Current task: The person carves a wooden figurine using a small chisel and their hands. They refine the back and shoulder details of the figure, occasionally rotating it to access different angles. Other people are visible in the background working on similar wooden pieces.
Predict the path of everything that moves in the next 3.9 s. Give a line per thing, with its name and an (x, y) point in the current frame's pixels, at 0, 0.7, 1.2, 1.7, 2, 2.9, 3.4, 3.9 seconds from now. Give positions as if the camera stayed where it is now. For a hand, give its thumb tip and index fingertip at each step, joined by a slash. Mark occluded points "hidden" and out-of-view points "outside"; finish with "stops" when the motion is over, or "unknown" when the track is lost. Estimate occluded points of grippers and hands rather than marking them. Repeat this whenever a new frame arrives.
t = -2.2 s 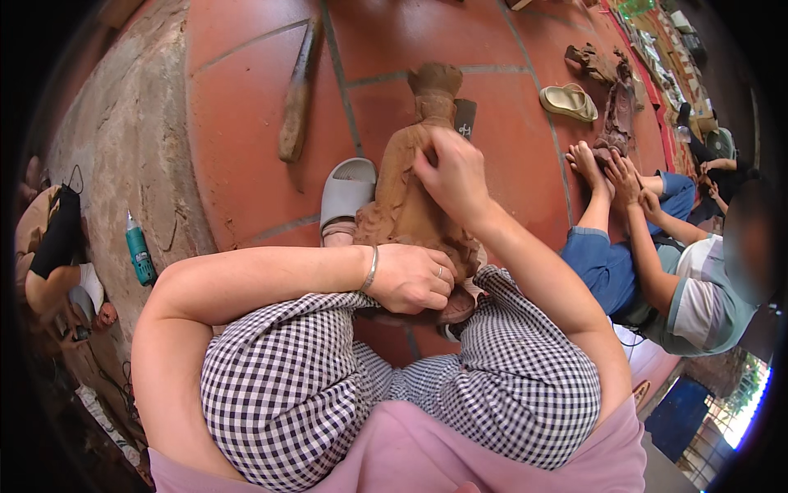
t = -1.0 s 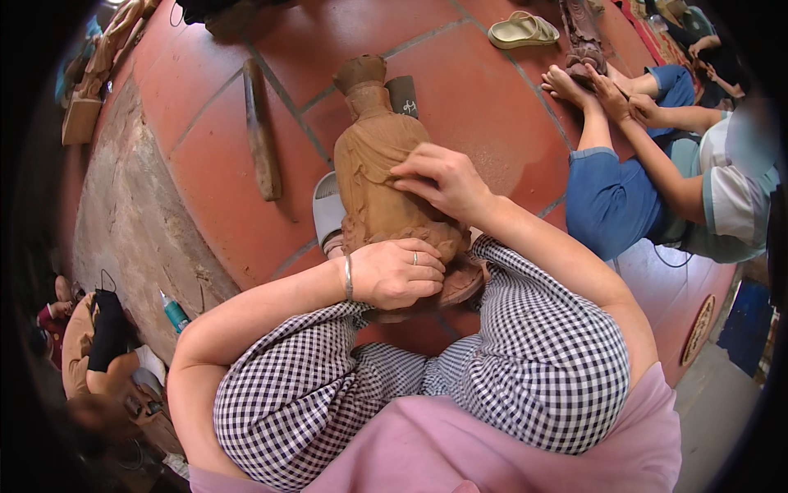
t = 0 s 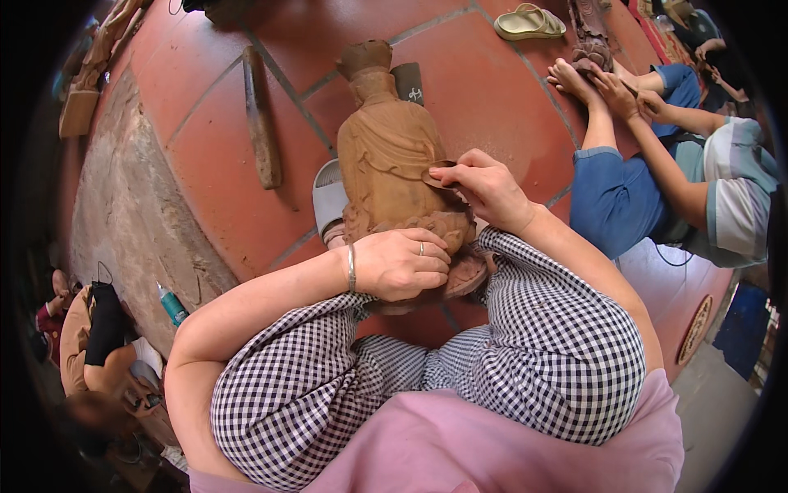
small brown piece of sandpaper: (437, 174) (443, 174) (426, 168) (407, 178) (461, 175) (468, 136) (449, 151) (460, 164)
left hand: (423, 283)/(444, 278) (424, 284)/(444, 277) (425, 285)/(443, 277) (427, 286)/(444, 277) (423, 286)/(443, 278) (412, 257)/(415, 194) (408, 216)/(332, 165) (400, 211)/(333, 170)
right hand: (454, 185)/(431, 170) (460, 192)/(432, 173) (445, 197)/(432, 184) (440, 205)/(415, 190) (474, 192)/(451, 175) (464, 147)/(464, 133) (442, 150)/(437, 148) (452, 164)/(447, 161)

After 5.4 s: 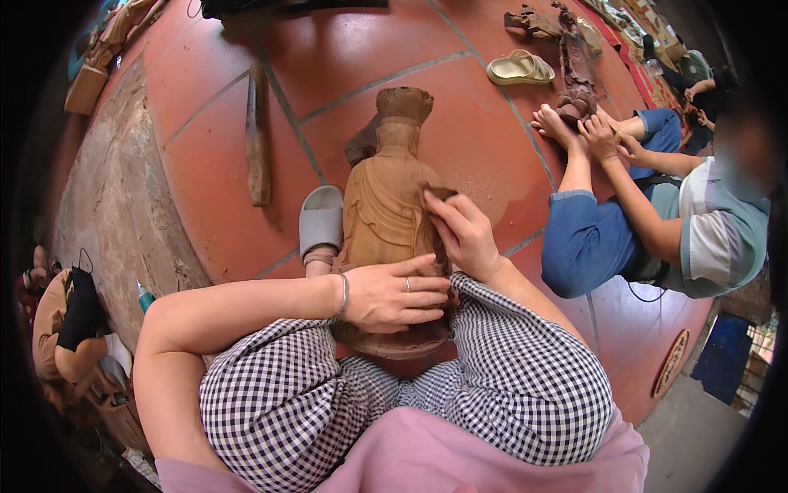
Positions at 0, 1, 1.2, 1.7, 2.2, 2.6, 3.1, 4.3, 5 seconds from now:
small brown piece of sandpaper: (438, 195) (437, 198) (447, 229) (448, 228) (478, 219) (449, 210) (441, 186) (424, 190) (435, 203)
right hand: (441, 221)/(434, 197) (435, 227)/(426, 195) (443, 247)/(434, 220) (447, 247)/(436, 220) (472, 239)/(472, 223) (438, 220)/(442, 215) (433, 204)/(437, 203) (428, 206)/(428, 201) (429, 211)/(433, 211)

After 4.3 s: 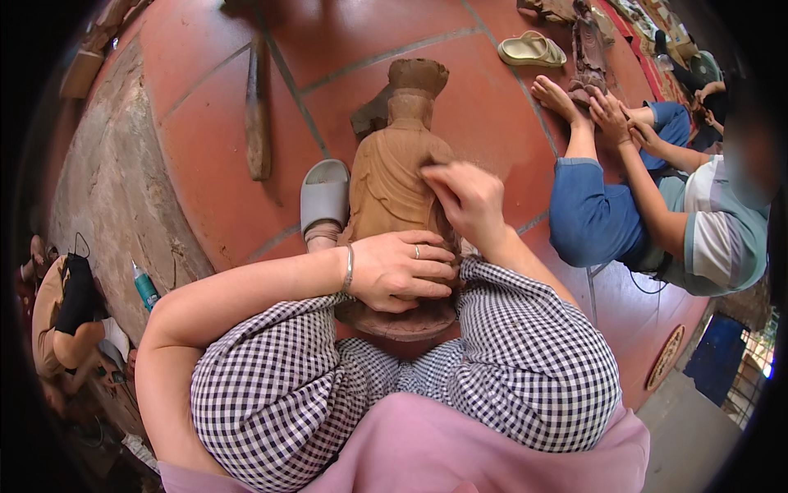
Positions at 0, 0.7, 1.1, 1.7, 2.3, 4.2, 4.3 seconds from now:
small brown piece of sandpaper: (431, 165) (442, 179) (439, 164) (423, 166) hidden (447, 152) (452, 170)
right hand: (434, 182)/(435, 176) (436, 187)/(440, 187) (432, 175)/(439, 177) (418, 177)/(420, 175) (397, 150)/(401, 147) (442, 169)/(441, 166) (443, 181)/(443, 177)

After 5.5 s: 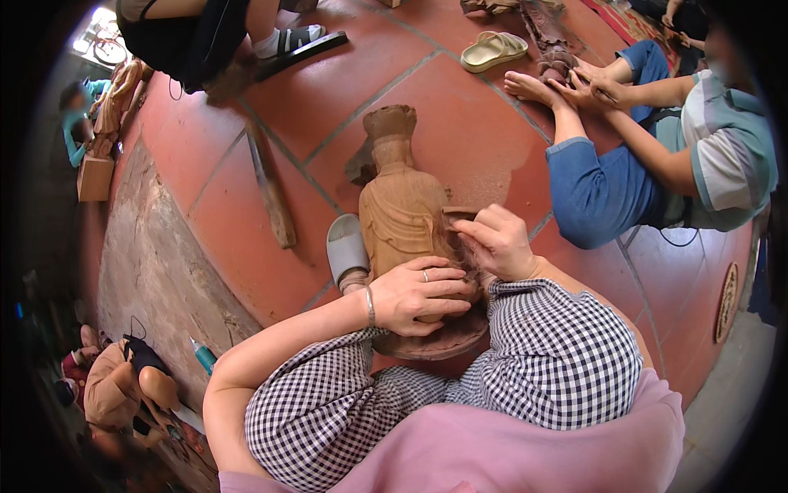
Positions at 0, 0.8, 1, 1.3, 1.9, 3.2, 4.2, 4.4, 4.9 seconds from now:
small brown piece of sandpaper: (458, 216) (406, 207) (419, 213) (425, 215) (434, 217) (418, 210) (429, 205) (443, 214) (426, 208)
right hand: (461, 238)/(455, 225) (418, 228)/(404, 214) (426, 230)/(410, 217) (432, 232)/(418, 218) (437, 232)/(426, 220) (423, 232)/(404, 210) (444, 220)/(431, 208) (452, 229)/(437, 215) (432, 222)/(419, 208)

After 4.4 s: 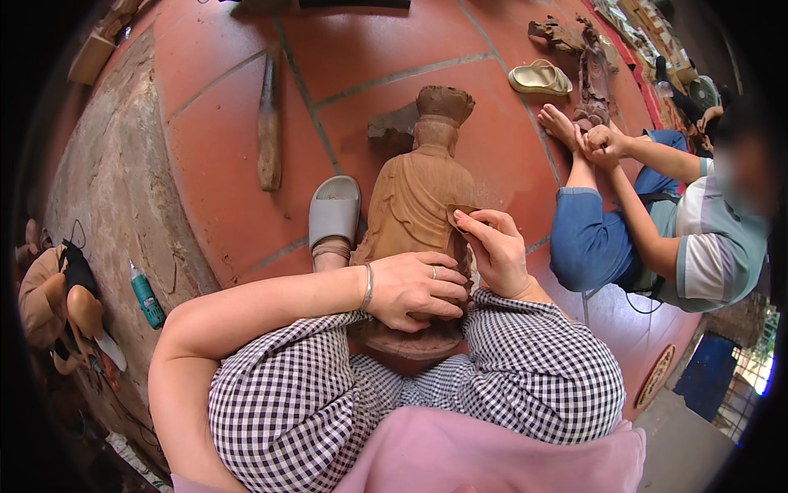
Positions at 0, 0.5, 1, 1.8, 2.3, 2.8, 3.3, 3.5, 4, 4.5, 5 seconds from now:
small brown piece of sandpaper: (459, 213) (447, 201) (460, 211) (462, 226) (463, 232) (457, 233) (458, 228) (472, 207) (436, 251) (432, 246) (431, 234)
right hand: (461, 231)/(455, 212) (445, 217)/(441, 199) (464, 225)/(460, 210) (453, 266)/(443, 251) (466, 229)/(460, 220) (453, 232)/(443, 225) (460, 228)/(449, 222) (479, 220)/(471, 209) (447, 276)/(431, 260) (449, 269)/(428, 253) (454, 263)/(431, 248)

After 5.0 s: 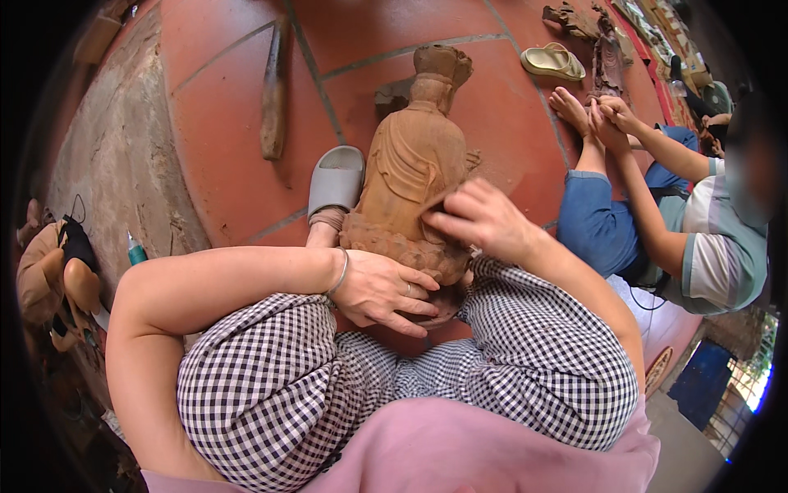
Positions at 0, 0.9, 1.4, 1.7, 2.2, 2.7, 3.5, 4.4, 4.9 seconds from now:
small brown piece of sandpaper: (435, 206) (437, 222) (432, 196) (434, 181) (436, 220) (452, 144) (438, 220) (435, 205) (444, 168)
left hand: (373, 325)/(427, 336) (416, 330)/(429, 321) (457, 483)/(483, 475) (478, 450)/(478, 455) (394, 350)/(419, 345) (392, 329)/(412, 331) stops
right hand: (458, 238)/(434, 220) (460, 245)/(436, 233) (454, 232)/(430, 216) (455, 220)/(433, 198) (459, 236)/(439, 225) (474, 176)/(459, 161) (456, 250)/(450, 240) (460, 228)/(455, 224) (468, 191)/(465, 183)

